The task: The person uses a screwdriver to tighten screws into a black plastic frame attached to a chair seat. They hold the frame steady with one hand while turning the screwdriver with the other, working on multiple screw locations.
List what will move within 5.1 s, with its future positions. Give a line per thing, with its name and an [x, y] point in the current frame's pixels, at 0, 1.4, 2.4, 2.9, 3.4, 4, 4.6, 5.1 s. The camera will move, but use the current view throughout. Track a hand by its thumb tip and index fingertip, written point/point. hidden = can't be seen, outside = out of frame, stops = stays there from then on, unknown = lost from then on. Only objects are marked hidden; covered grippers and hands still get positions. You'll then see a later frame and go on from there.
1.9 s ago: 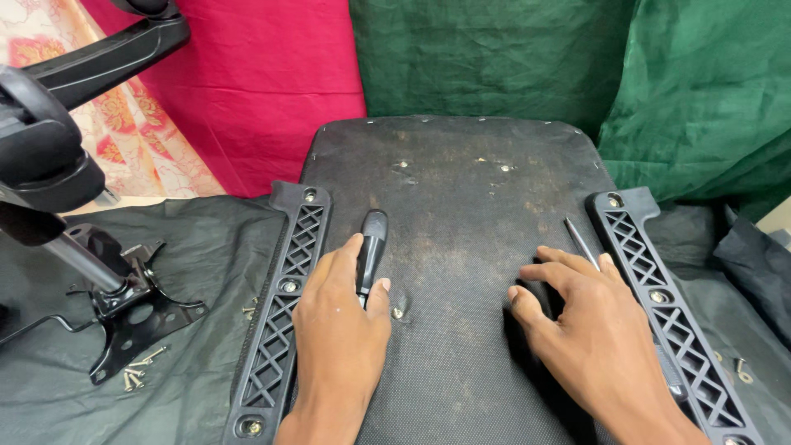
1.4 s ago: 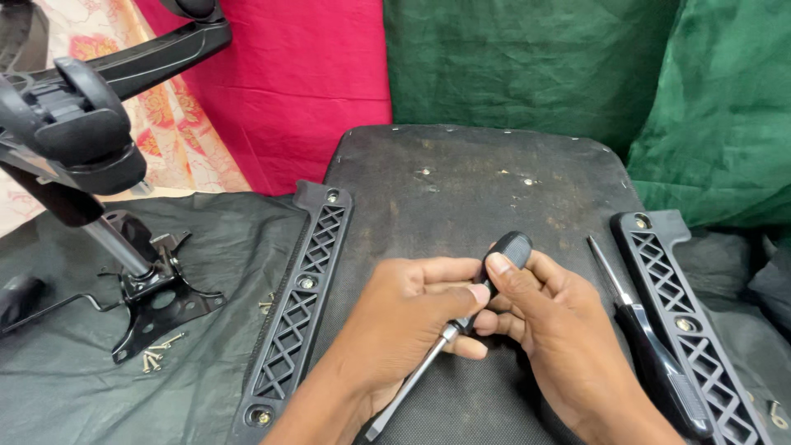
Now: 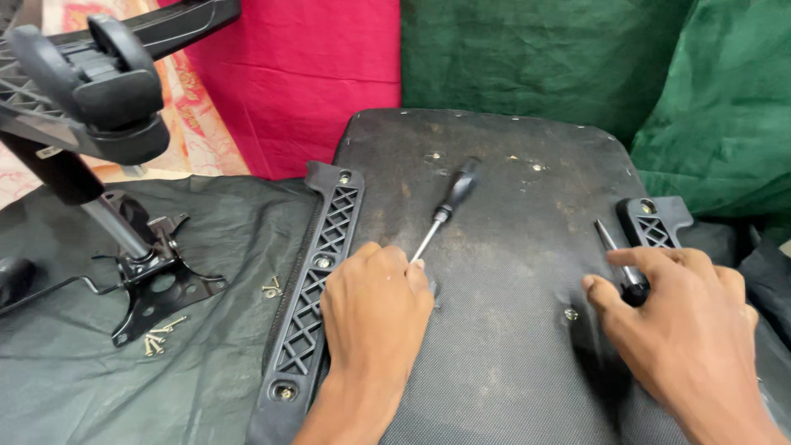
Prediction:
black-handled screwdriver with silver shaft: [444, 214] [372, 214] stops
glossy black screwdriver with dark shaft: [634, 287] [497, 218] [473, 209] [471, 213] [458, 213] [460, 215] [458, 226] [462, 230]
left hand: [417, 265]/[399, 278] [442, 281]/[436, 265] [443, 274]/[447, 260] [443, 275]/[444, 261] [443, 274]/[440, 267] [441, 295]/[437, 266] [425, 298]/[437, 264] [429, 301]/[436, 266]
right hand: [592, 284]/[620, 254] [525, 202]/[520, 133] [472, 181]/[483, 90] [458, 165]/[474, 88] [440, 166]/[446, 100] [433, 166]/[445, 102] [434, 187]/[431, 126] [420, 190]/[418, 111]

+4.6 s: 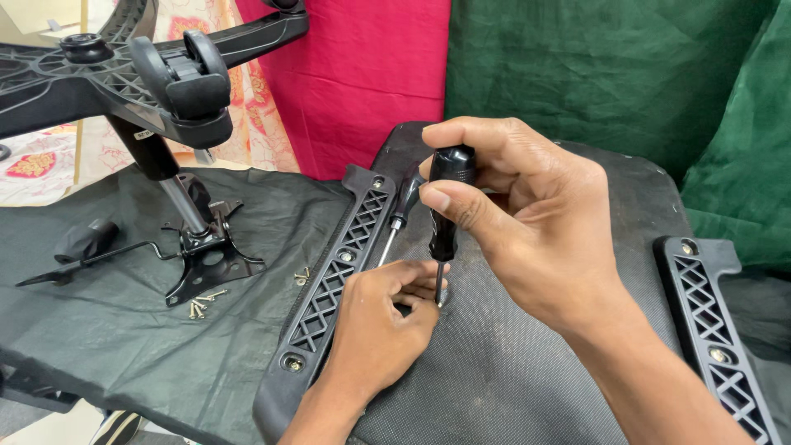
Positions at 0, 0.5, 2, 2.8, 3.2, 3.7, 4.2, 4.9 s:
left hand: [426, 301]/[443, 271] [429, 304]/[442, 274] [405, 283]/[414, 252] [413, 295]/[420, 274] [375, 275]/[325, 214] [374, 275]/[357, 221] [386, 247]/[353, 232] [371, 235]/[342, 209]
right hand: [430, 193]/[434, 140] [416, 194]/[420, 126] [443, 179]/[462, 115] [432, 188]/[456, 128] [437, 180]/[460, 118] [436, 180]/[459, 128] [442, 168]/[465, 119] [452, 173]/[470, 119]

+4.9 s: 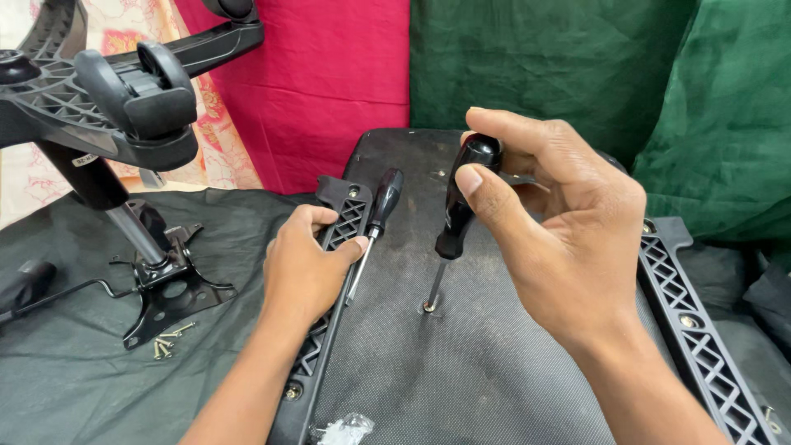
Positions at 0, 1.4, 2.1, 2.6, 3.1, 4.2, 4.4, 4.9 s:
left hand: [361, 244]/[327, 221] [339, 240]/[326, 211] [354, 252]/[321, 220] [419, 291]/[419, 267] [435, 301]/[426, 280] [434, 306]/[425, 285] stops
right hand: [460, 176]/[474, 120] [450, 178]/[456, 127] [446, 170]/[478, 104] [431, 175]/[457, 117] [438, 172]/[462, 113] [456, 170]/[467, 112] [438, 174]/[469, 123] [430, 180]/[461, 118]

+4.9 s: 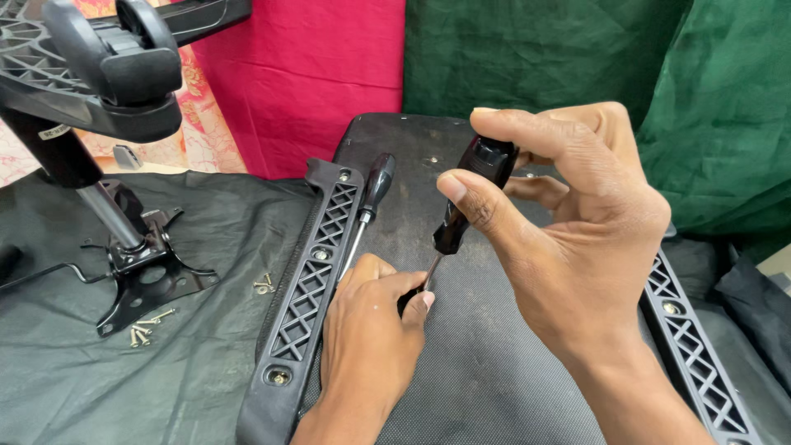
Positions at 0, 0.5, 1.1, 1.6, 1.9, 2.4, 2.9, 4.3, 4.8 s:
glossy black screwdriver with dark shaft: [456, 221] [456, 217] [454, 208] [459, 210] [461, 213] [461, 207] [461, 208] [462, 217] [446, 196]
left hand: [429, 300]/[421, 275] [431, 300]/[416, 284] [430, 298]/[413, 283] [441, 313]/[403, 251] [445, 309]/[400, 250] [432, 297]/[415, 282] [381, 297]/[357, 221] [357, 266]/[334, 209] [360, 268]/[332, 205]
right hand: [442, 169]/[477, 104] [455, 164]/[484, 106] [472, 161]/[488, 104] [476, 166]/[495, 101] [456, 157]/[491, 98] [451, 155]/[499, 87] [459, 152]/[488, 94] [444, 167]/[475, 102] [440, 142]/[463, 90]

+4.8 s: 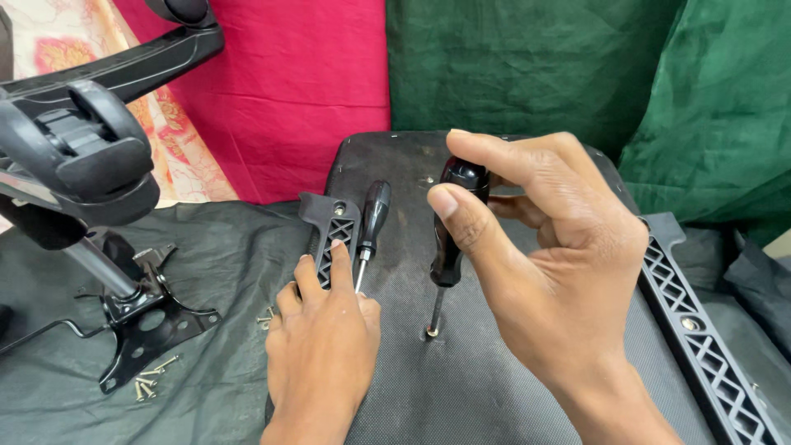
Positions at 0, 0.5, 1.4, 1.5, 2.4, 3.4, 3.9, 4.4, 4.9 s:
glossy black screwdriver with dark shaft: [449, 250] [471, 255] [475, 264] [470, 269] [473, 261] [488, 282] [493, 288] [482, 277] [492, 268]
left hand: [363, 303]/[329, 239] [369, 305]/[336, 242] [371, 306]/[337, 242] [370, 305]/[337, 243] [374, 294]/[340, 242] stops
right hand: [438, 193]/[458, 139] [460, 207]/[487, 138] [485, 213]/[499, 155] [470, 213]/[489, 157] [475, 200]/[490, 144] [465, 225]/[511, 156] [488, 229]/[529, 169] [474, 210]/[503, 156] [496, 209]/[522, 145]

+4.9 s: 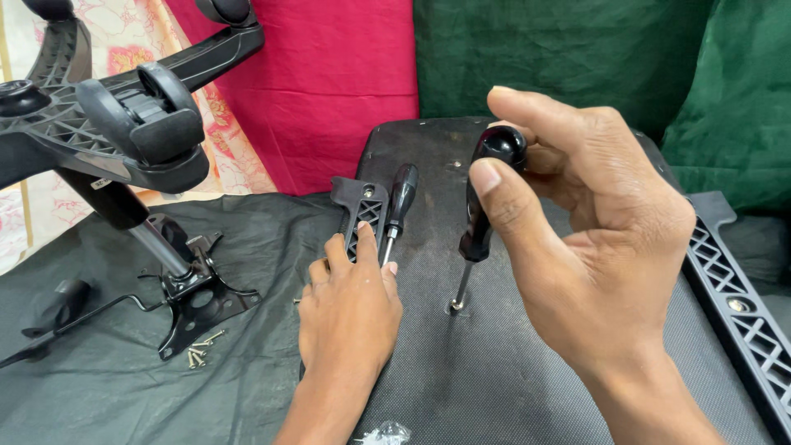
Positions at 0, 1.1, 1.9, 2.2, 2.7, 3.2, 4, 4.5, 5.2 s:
glossy black screwdriver with dark shaft: [478, 222] [482, 221] [484, 222] [489, 233] [486, 231] [481, 231] [485, 234] [483, 239] [486, 226]
right hand: [480, 167]/[501, 103] [495, 167]/[503, 114] [490, 167]/[524, 106] [472, 182]/[513, 119] [460, 173]/[500, 109] [461, 191]/[500, 122] [457, 192]/[493, 126] [455, 183]/[489, 131] [500, 183]/[515, 128]

